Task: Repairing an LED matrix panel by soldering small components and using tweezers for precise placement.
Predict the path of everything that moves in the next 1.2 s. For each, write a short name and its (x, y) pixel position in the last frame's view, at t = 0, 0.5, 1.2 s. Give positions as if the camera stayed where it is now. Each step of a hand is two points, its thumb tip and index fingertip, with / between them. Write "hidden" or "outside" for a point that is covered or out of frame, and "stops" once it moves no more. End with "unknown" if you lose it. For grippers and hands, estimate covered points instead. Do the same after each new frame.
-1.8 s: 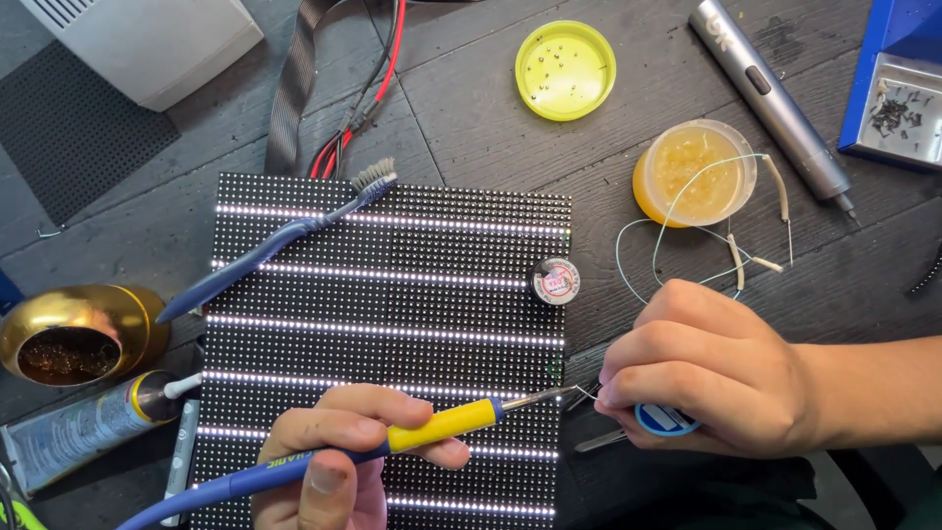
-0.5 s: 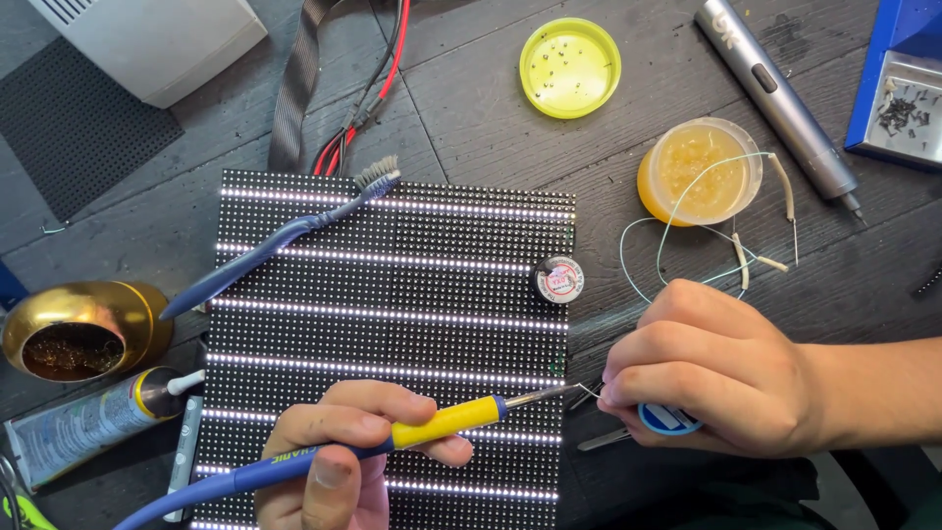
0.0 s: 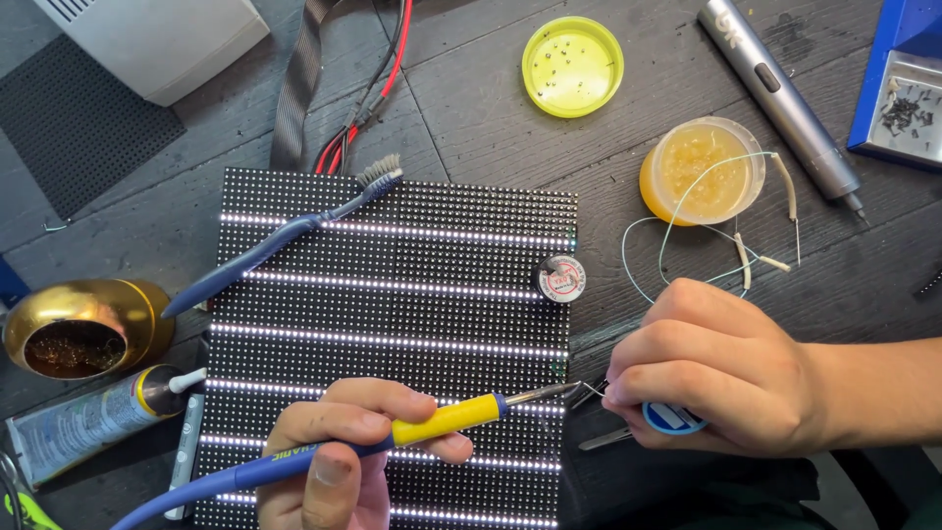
blue and yellow soldering iron: (422, 427) (429, 468) outside
blue solder wire spool: (674, 412) (691, 308) (480, 267)
left hand: (335, 447)/(384, 432) (352, 510)/(401, 488) outside
right hand: (616, 410)/(622, 389) (657, 345)/(657, 286) (451, 309)/(438, 267)

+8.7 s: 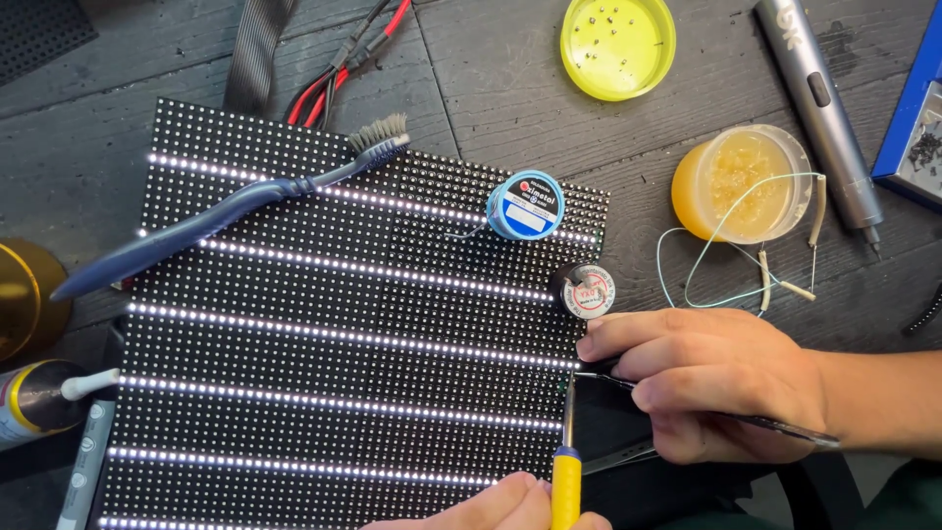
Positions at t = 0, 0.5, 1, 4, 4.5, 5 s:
blue and yellow soldering iron: hidden (552, 504) (561, 519) outside outside (568, 526)
black curved tweezers: (706, 409) (705, 412) outside (905, 320) (718, 404) (694, 366)
right hand: (664, 433)/(644, 404) (664, 435)/(649, 406) outside (835, 349)/(780, 308) (669, 417)/(668, 395) (658, 393)/(644, 364)

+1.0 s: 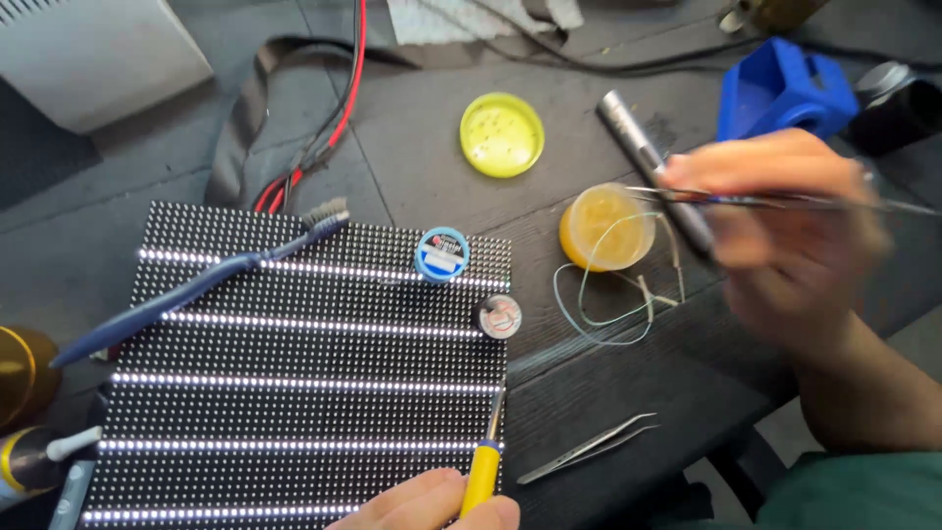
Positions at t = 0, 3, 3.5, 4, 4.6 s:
blue and yellow soldering iron: (480, 489) (483, 501) (483, 518) (492, 502) (492, 488)
black curved tweezers: (780, 200) (648, 289) (573, 372) (560, 352) (559, 352)
left hand: (500, 528)/(508, 520) outside/(513, 521) (489, 527)/(503, 528) (505, 514)/(519, 507) (497, 500)/(517, 501)
right hand: (712, 213)/(721, 188) (617, 313)/(588, 295) (547, 391)/(539, 371) (542, 378)/(525, 355) (537, 378)/(526, 354)

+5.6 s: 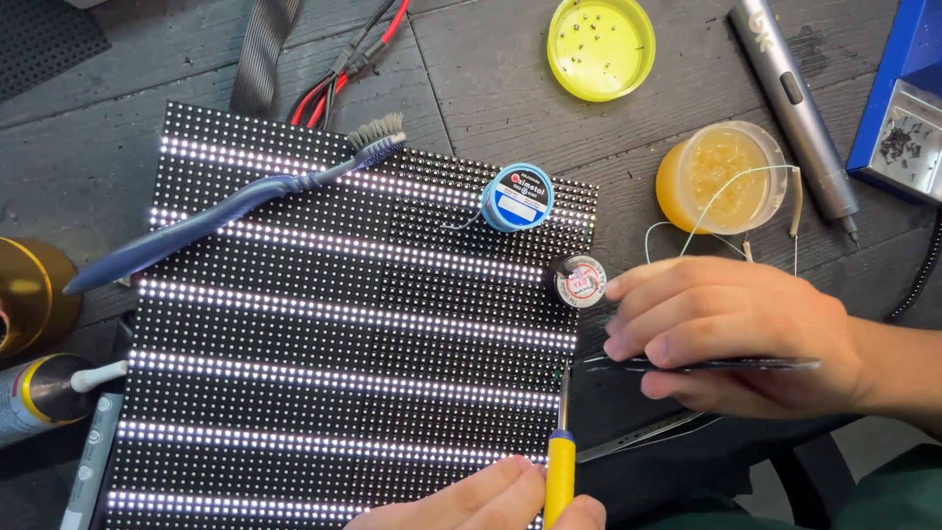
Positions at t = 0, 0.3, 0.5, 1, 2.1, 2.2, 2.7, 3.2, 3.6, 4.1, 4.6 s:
black curved tweezers: (704, 365) (698, 375) (707, 399) (761, 379) (681, 382) stops
left hand: (558, 515)/(593, 500) (565, 519)/(586, 498) (558, 507)/(575, 494) (559, 504)/(570, 501) (528, 511)/(551, 516) (530, 515)/(551, 516) (537, 510)/(558, 502) (555, 510)/(568, 484) (543, 510)/(567, 490) (545, 513)/(564, 486) (528, 509)/(561, 497)
right hand: (654, 384)/(652, 360) (651, 388)/(644, 367) (667, 400)/(666, 368) (685, 392)/(717, 370) (641, 385)/(622, 370) (643, 393)/(619, 380) (637, 394)/(612, 378) (635, 394)/(615, 379) (633, 392)/(619, 381) (639, 400)/(619, 383) (637, 400)/(620, 382)

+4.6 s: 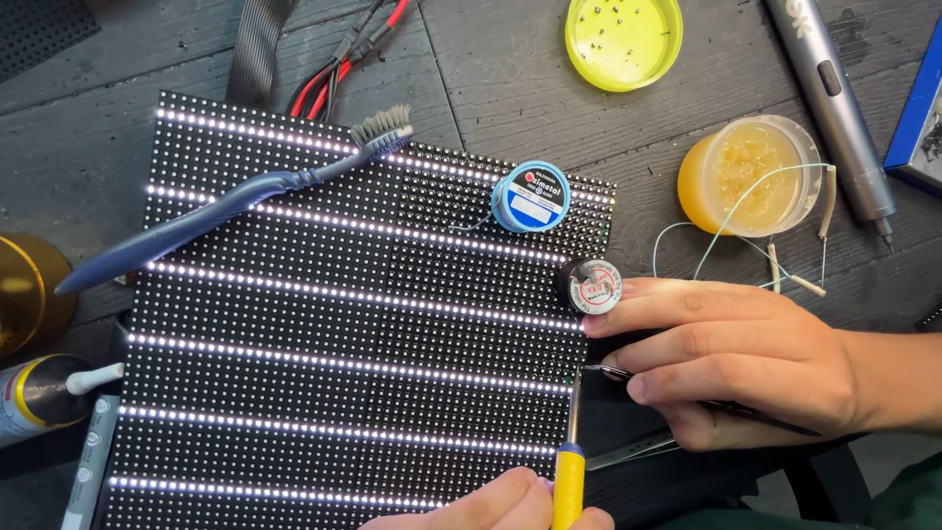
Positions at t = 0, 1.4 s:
left hand: (538, 523)/(572, 507) (574, 521)/(584, 498)

